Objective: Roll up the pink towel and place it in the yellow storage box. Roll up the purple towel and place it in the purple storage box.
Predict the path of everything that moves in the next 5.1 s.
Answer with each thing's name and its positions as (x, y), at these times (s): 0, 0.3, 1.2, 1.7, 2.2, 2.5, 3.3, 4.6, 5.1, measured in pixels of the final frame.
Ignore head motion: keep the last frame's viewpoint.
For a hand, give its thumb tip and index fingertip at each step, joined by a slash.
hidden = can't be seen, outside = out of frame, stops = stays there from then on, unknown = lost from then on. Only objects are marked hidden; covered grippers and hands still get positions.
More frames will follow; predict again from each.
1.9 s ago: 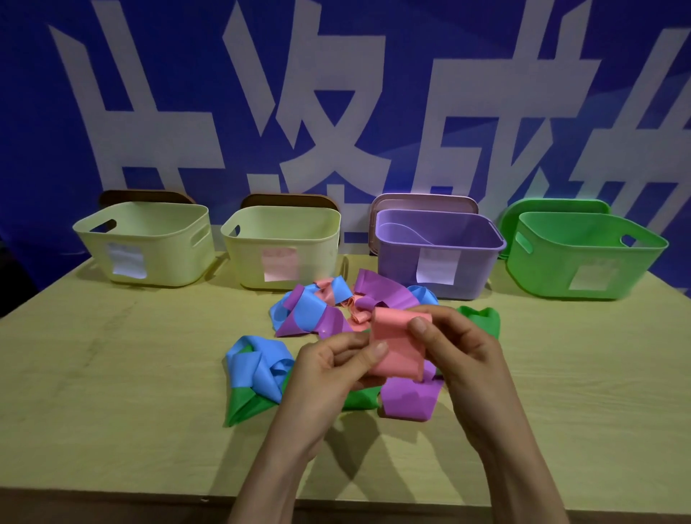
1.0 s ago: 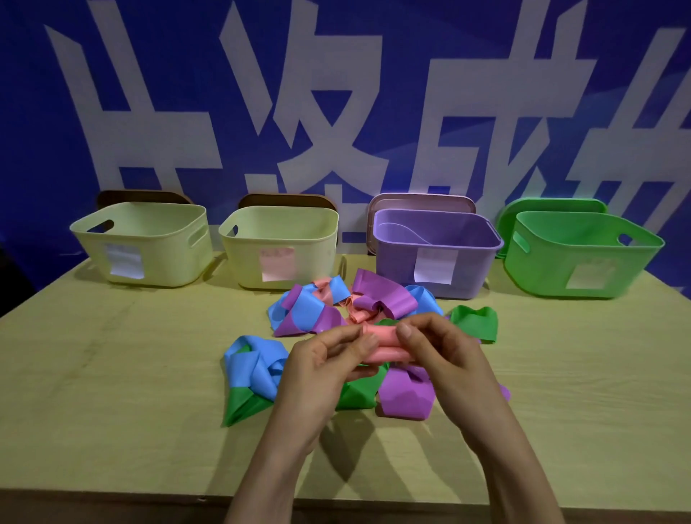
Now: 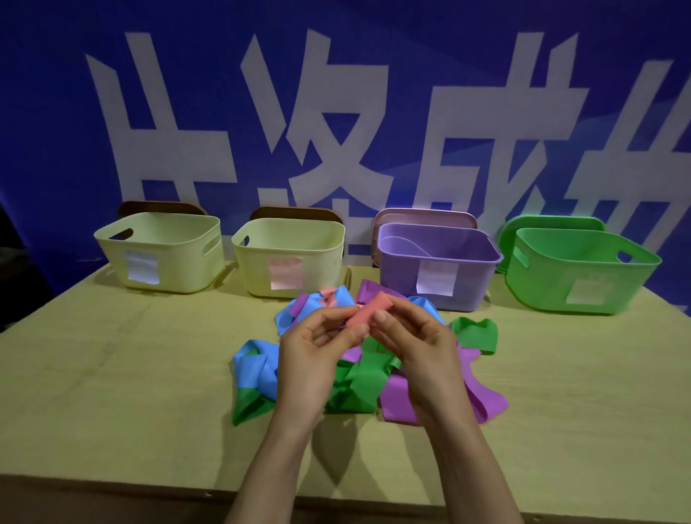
pink towel strip: (370, 311) (342, 257) (273, 197) (267, 250) (271, 256) (265, 250) (280, 176) hidden hidden
purple towel strip: (375, 291) (375, 291) (375, 291) (375, 291) (375, 291) (375, 291) (375, 291) (384, 288) (424, 250)
left hand: (364, 327)/(360, 310) (342, 280)/(334, 269) (276, 209)/(274, 211) (264, 234)/(271, 244) (263, 232)/(274, 254) (263, 228)/(264, 251) (371, 184)/(375, 170) (377, 294)/(348, 279) (410, 215)/(409, 209)
right hand: (375, 318)/(376, 300) (347, 269)/(346, 261) (275, 209)/(276, 210) (264, 260)/(271, 257) (266, 261)/(269, 263) (275, 257)/(267, 253) (414, 176)/(410, 163) (409, 268)/(399, 258) (434, 167)/(426, 168)

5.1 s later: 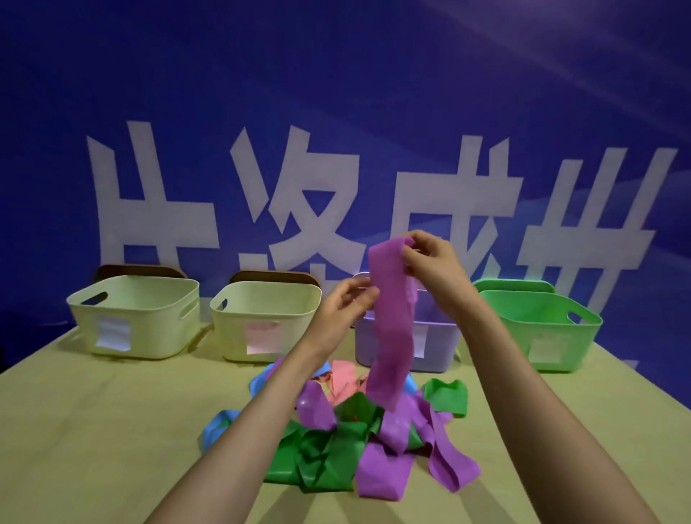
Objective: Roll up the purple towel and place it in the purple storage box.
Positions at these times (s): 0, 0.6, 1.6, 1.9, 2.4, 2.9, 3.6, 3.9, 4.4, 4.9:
purple towel strip: (392, 319) (392, 319) (365, 333) (369, 327) (368, 314) (371, 323) (367, 322) (367, 318) (372, 294) (382, 316)
left hand: (377, 290)/(377, 282) (372, 303)/(365, 286) (370, 272)/(377, 262) (375, 259)/(376, 243) (360, 232)/(346, 222) (375, 263)/(382, 260) (374, 263)/(374, 255) (370, 263)/(379, 258) (367, 352)/(373, 353) (385, 333)/(390, 328)
right hand: (397, 247)/(390, 249) (414, 224)/(416, 232) (399, 278)/(391, 286) (381, 258)/(387, 261) (380, 231)/(374, 236) (381, 238)/(379, 240) (371, 235)/(371, 235) (366, 232)/(365, 231) (384, 218)/(378, 215) (383, 247)/(378, 244)

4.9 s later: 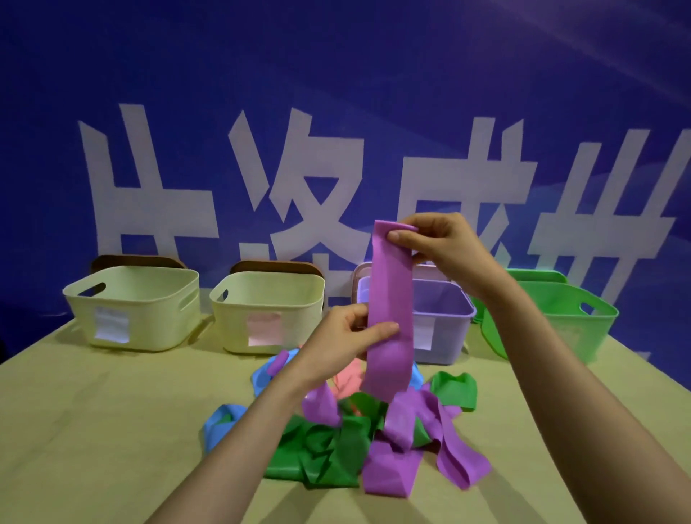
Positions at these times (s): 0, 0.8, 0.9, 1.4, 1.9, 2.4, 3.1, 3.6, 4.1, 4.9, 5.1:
purple towel strip: (391, 309) (376, 481) (374, 485) (376, 483) (374, 481) (373, 483) (381, 480) (376, 464) (378, 461) (381, 451) (384, 451)
left hand: (393, 326)/(398, 321) (376, 404)/(362, 385) (373, 388)/(374, 381) (374, 391)/(382, 389) (376, 387)/(385, 389) (382, 401)/(389, 398) (381, 400)/(371, 385) (383, 375)/(366, 358) (385, 376)/(368, 352) (387, 366)/(392, 361) (389, 373)/(392, 363)
right hand: (391, 235)/(386, 231) (372, 386)/(383, 377) (371, 391)/(381, 383) (385, 393)/(373, 382) (382, 397)/(369, 382) (390, 404)/(380, 396) (394, 400)/(383, 385) (390, 380)/(381, 364) (391, 384)/(387, 368) (397, 371)/(389, 343) (401, 369)/(389, 365)

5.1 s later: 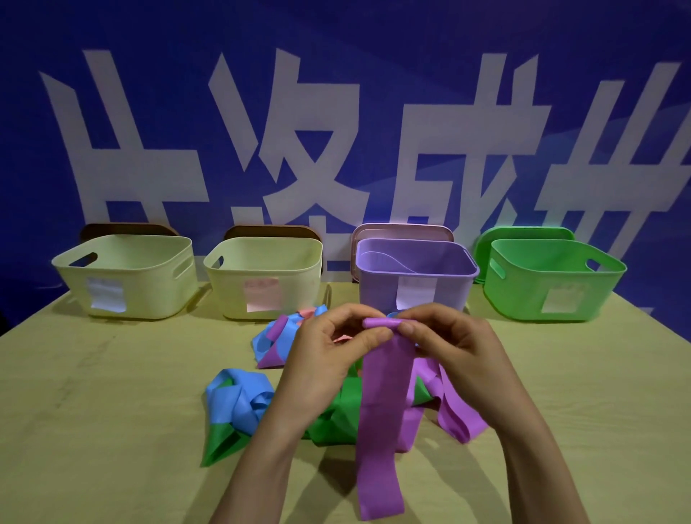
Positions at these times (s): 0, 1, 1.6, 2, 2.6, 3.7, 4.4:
purple towel strip: (383, 411) (381, 397) (393, 392) (381, 387) (383, 387) (389, 371) (393, 382)
left hand: (389, 333)/(391, 323) (384, 325)/(389, 319) (389, 347)/(390, 327) (397, 337)/(402, 326) (392, 340)/(402, 328) (379, 332)/(386, 319) (388, 338)/(387, 322)
right hand: (401, 328)/(388, 325) (394, 341)/(389, 325) (398, 341)/(392, 324) (401, 324)/(389, 313) (395, 338)/(399, 315) (406, 322)/(398, 309) (400, 345)/(403, 323)

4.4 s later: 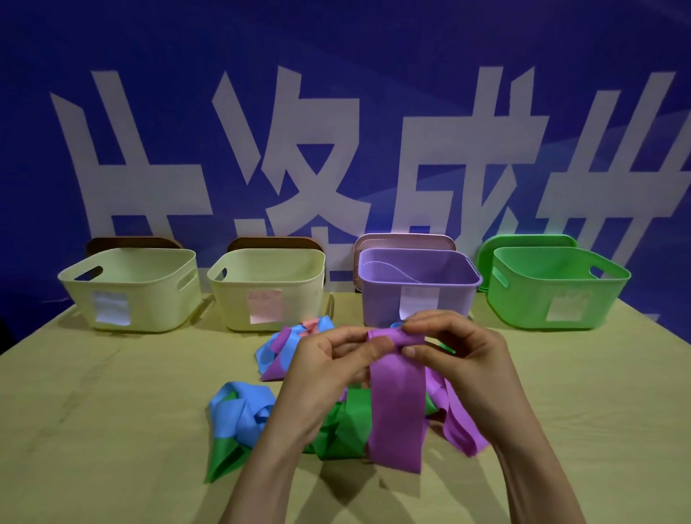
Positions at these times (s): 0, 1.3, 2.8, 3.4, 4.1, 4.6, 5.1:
purple towel strip: (397, 395) (402, 386) (400, 365) (387, 367) (383, 352) (376, 350) (379, 342)
left hand: (391, 351)/(390, 334) (413, 364)/(407, 328) (398, 358)/(397, 341) (384, 342)/(389, 326) (385, 356)/(383, 338) (372, 349)/(376, 330) (373, 350)/(376, 323)
right hand: (404, 357)/(406, 336) (412, 351)/(408, 321) (407, 356)/(406, 324) (401, 344)/(389, 333) (390, 355)/(388, 329) (387, 340)/(386, 324) (392, 342)/(388, 331)

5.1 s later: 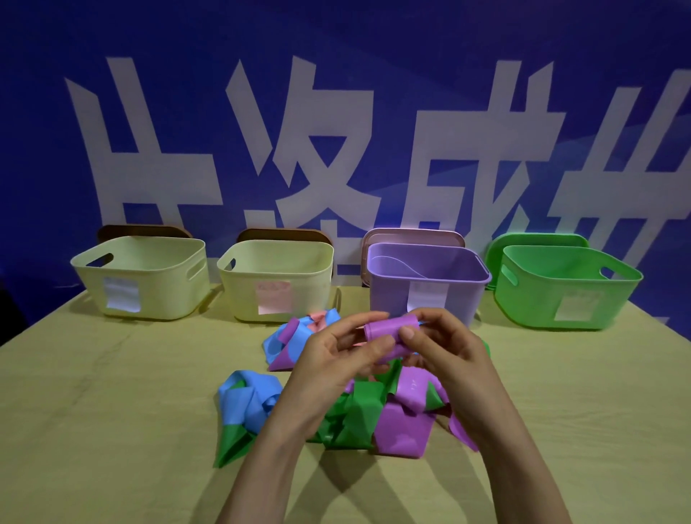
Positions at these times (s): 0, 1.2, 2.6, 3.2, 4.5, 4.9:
purple towel strip: (392, 334) (375, 323) (393, 273) (388, 281) stops
left hand: (386, 341)/(389, 316) (376, 346)/(371, 327) (387, 242)/(384, 265) (387, 260)/(398, 277) (352, 263)/(360, 259) (368, 368)/(358, 345)
right hand: (405, 335)/(401, 324) (377, 332)/(378, 320) (397, 281)/(403, 275) (383, 282)/(391, 290) (418, 266)/(412, 265) (383, 356)/(387, 344)

